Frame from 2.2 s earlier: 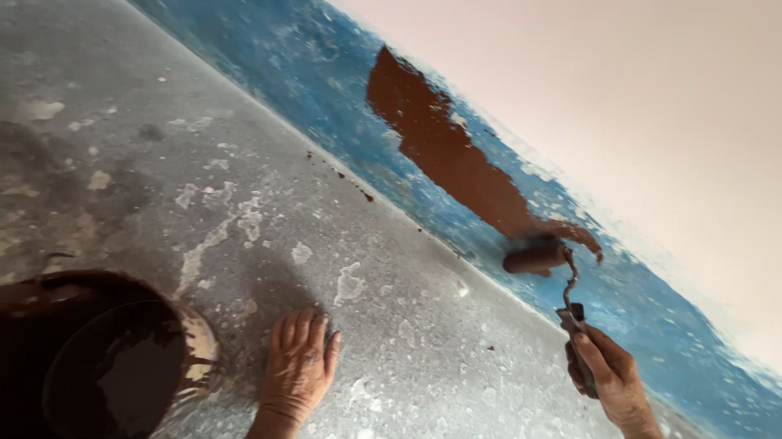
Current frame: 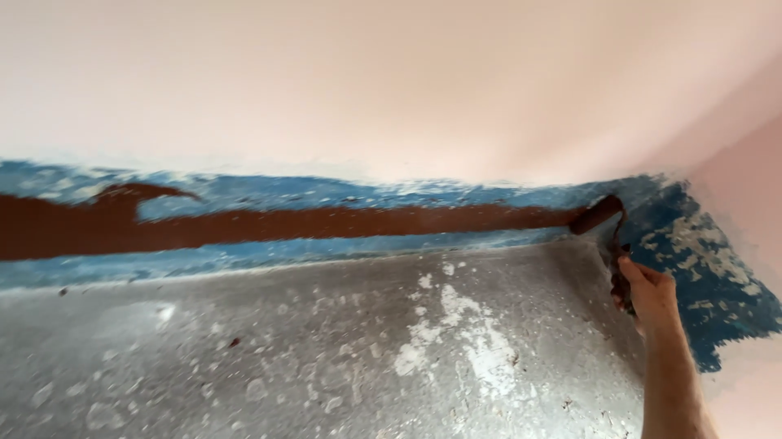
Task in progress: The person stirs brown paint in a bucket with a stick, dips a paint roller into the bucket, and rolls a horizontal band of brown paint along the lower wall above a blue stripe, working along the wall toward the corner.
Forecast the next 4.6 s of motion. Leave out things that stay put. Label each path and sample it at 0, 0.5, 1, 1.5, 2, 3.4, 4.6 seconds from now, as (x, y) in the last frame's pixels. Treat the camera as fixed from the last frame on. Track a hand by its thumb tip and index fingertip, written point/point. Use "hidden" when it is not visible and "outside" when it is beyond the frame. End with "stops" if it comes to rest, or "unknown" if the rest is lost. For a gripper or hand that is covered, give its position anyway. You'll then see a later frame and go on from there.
small paint roller: (617, 241) (545, 245) (365, 277) (98, 306) outside outside (504, 241)
right hand: (623, 261)/(616, 267) (547, 263)/(537, 269) (349, 298)/(336, 309) (49, 344)/(51, 340) outside (32, 312)/(50, 318) (545, 267)/(527, 276)

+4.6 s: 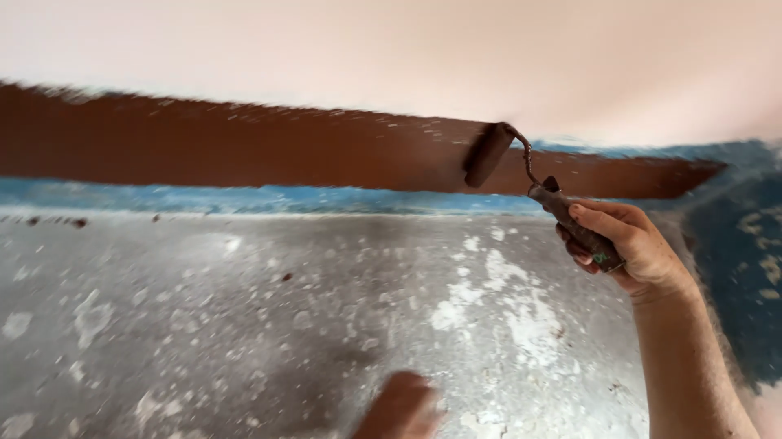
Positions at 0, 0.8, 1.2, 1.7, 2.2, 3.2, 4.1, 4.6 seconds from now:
small paint roller: (535, 183) (733, 200) outside (778, 202) (764, 205) (580, 202) (634, 227) (648, 226)
right hand: (577, 209)/(559, 221) (771, 229)/(753, 249) outside/(779, 239) (778, 220)/(758, 226) (758, 223)/(738, 224) (567, 231)/(552, 224) (626, 237)/(605, 240) (635, 240)/(619, 237)

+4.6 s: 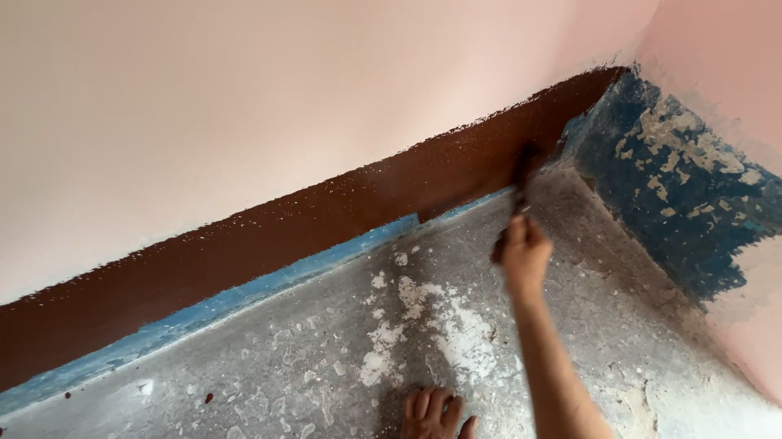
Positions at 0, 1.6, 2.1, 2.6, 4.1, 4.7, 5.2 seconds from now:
small paint roller: (519, 202) (307, 288) (255, 304) (95, 369) (19, 400) (89, 366) (159, 332)
left hand: (472, 420)/(457, 400) (483, 358)/(486, 347) outside outside outside outside outside
right hand: (513, 221)/(502, 223) (345, 299)/(317, 283) (295, 315)/(266, 297) (144, 372)/(107, 358) (68, 394)/(20, 386) (140, 366)/(96, 355) (197, 339)/(160, 323)

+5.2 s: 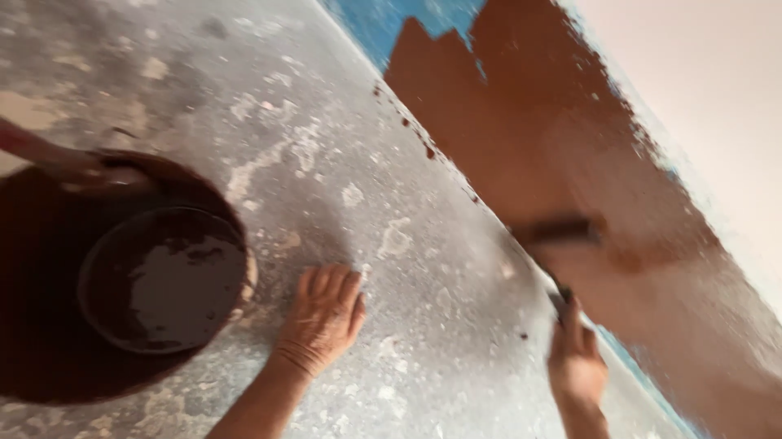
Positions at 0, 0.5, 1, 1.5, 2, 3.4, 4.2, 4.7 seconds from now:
small paint roller: (555, 287) (430, 66) (614, 376) (564, 315) (544, 308) (616, 408) outside outside
left hand: (361, 297)/(353, 271) (357, 296)/(349, 271) (347, 309)/(341, 285) outside outside outside outside outside
right hand: (558, 325)/(579, 298) (444, 124)/(465, 83) (618, 420)/(638, 393) (575, 366)/(576, 332) (553, 361)/(566, 320) outside/(641, 437) outside outside

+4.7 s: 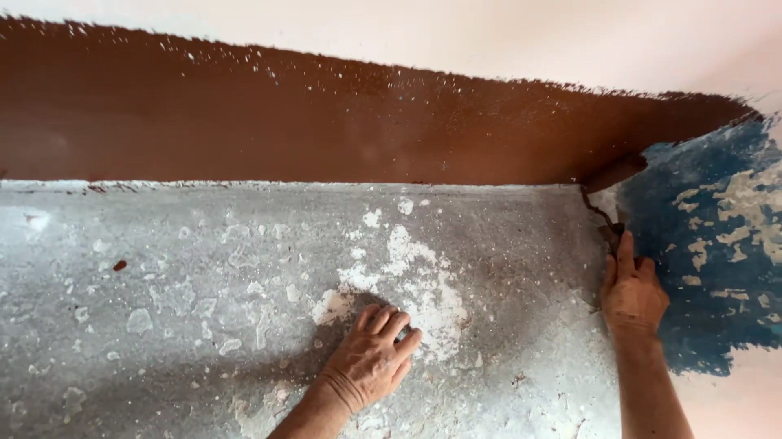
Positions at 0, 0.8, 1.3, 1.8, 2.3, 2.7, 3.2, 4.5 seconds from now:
small paint roller: (610, 223) (464, 213) (427, 206) (554, 225) (619, 233) (634, 226) (637, 219) (602, 233)
left hand: (409, 358)/(413, 330) (404, 358)/(407, 333) (403, 361)/(406, 334) (392, 358)/(396, 336) (384, 354)/(392, 331) (383, 349)/(389, 326) (380, 346)/(385, 324) (387, 353)/(396, 326)
right hand: (611, 259)/(627, 233) (498, 249)/(490, 218) (460, 250)/(450, 214) (565, 273)/(568, 235) (614, 273)/(637, 251) (624, 262)/(643, 242) (622, 256)/(646, 238) (594, 269)/(616, 251)

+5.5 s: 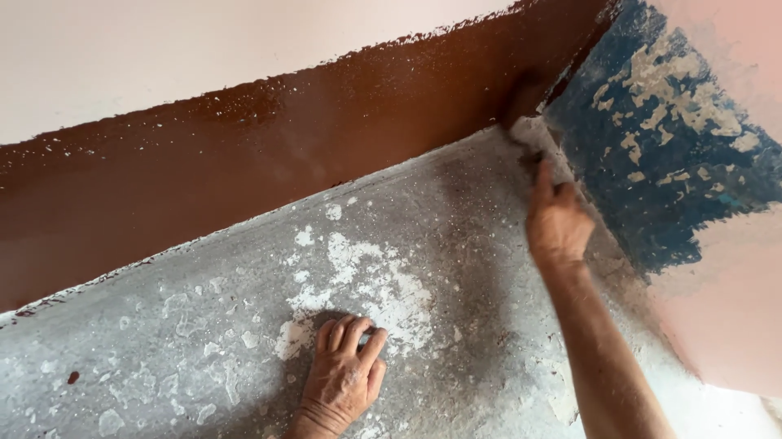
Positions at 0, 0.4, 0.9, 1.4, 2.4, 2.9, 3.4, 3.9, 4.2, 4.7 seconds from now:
small paint roller: (530, 151) (530, 158) (528, 161) (486, 183) (485, 170) (489, 164) (491, 162) (462, 166) (466, 159) (508, 147)
left hand: (379, 356)/(381, 332) (378, 357)/(380, 331) (374, 356)/(377, 331) (369, 352)/(371, 329) (363, 354)/(365, 329) stops
right hand: (541, 191)/(542, 160) (533, 199)/(547, 172) (526, 200)/(542, 177) (500, 220)/(502, 204) (500, 205)/(504, 191) (502, 197)/(510, 177) (507, 194)/(515, 176) (483, 208)/(486, 187) (487, 203)/(491, 182) (527, 183)/(531, 167)

